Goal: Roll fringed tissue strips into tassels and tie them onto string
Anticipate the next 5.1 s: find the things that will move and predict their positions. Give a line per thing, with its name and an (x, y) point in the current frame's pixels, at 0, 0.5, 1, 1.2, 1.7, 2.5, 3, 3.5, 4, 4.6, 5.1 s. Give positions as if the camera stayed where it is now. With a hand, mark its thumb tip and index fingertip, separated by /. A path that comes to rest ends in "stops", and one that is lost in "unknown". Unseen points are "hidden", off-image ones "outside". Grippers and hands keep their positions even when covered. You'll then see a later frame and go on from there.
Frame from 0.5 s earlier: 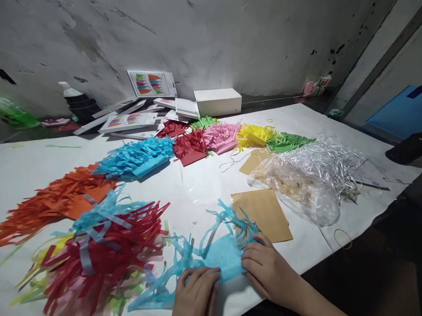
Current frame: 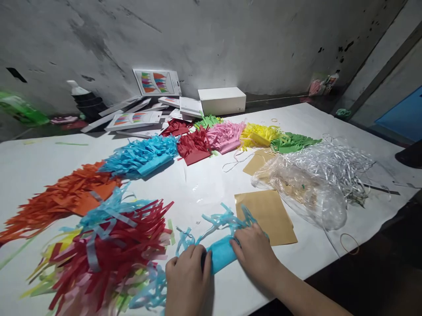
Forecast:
light blue fringed tissue sheet: (221, 254) (212, 258) (224, 258) (227, 261) (221, 265) (217, 262) (218, 270) (222, 265) (218, 268) (217, 267) (222, 267)
left hand: (206, 251)/(206, 259) (195, 249)/(197, 245) (208, 275)/(219, 267) (210, 277)/(219, 267) (208, 283)/(218, 273) (207, 260)/(206, 263) (207, 275)/(214, 278) (205, 275)/(208, 278) (204, 273)/(207, 276) (213, 269)/(220, 272) (210, 274)/(213, 274)
right hand: (233, 238)/(236, 247) (229, 260)/(224, 262) (243, 248)/(248, 240) (248, 259)/(241, 247) (235, 270)/(229, 273) (231, 261)/(226, 265) (235, 261)/(234, 271) (235, 245)/(239, 250) (232, 257)/(235, 268) (221, 263)/(224, 270) (237, 257)/(237, 269)

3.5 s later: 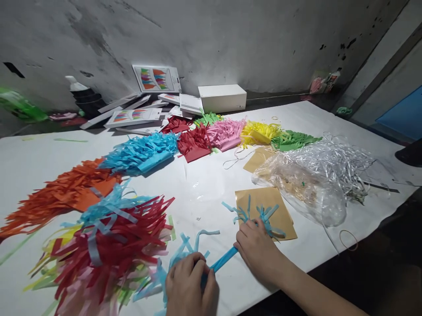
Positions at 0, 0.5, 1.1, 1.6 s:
left hand: (205, 270)/(208, 273) (205, 268)/(208, 270) (214, 264)/(220, 267) (210, 269)/(213, 269)
right hand: (235, 241)/(239, 246) (232, 253)/(235, 263) (222, 259)/(224, 265) (237, 252)/(237, 264)

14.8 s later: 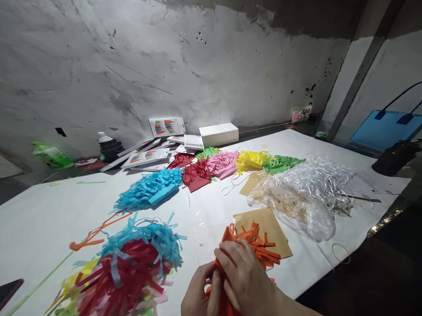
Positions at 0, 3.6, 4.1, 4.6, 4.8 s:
stack of orange fringed tissue: (237, 268) (114, 223) stops
single orange fringed tissue sheet: hidden (260, 250) (221, 288) stops
right hand: (224, 273)/(214, 252) (288, 250)/(270, 238) (244, 287)/(233, 276) (293, 258)/(278, 241) (250, 303)/(238, 298)

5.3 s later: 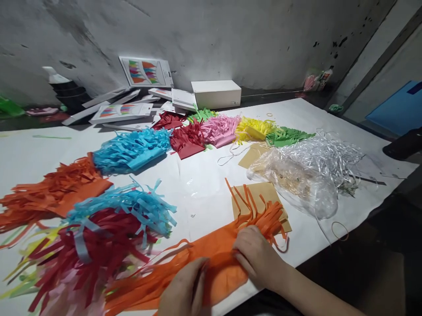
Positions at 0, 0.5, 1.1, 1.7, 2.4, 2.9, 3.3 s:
left hand: (203, 272)/(206, 262) (198, 246)/(198, 257) (198, 248)/(199, 257) (202, 248)/(201, 235) (197, 256)/(210, 256) (198, 264)/(212, 262) (200, 261)/(210, 263)
right hand: (235, 250)/(234, 257) (232, 231)/(231, 232) (231, 231)/(230, 231) (232, 229)/(232, 234) (231, 240)/(231, 250) (238, 257)/(232, 254) (235, 256)/(232, 255)

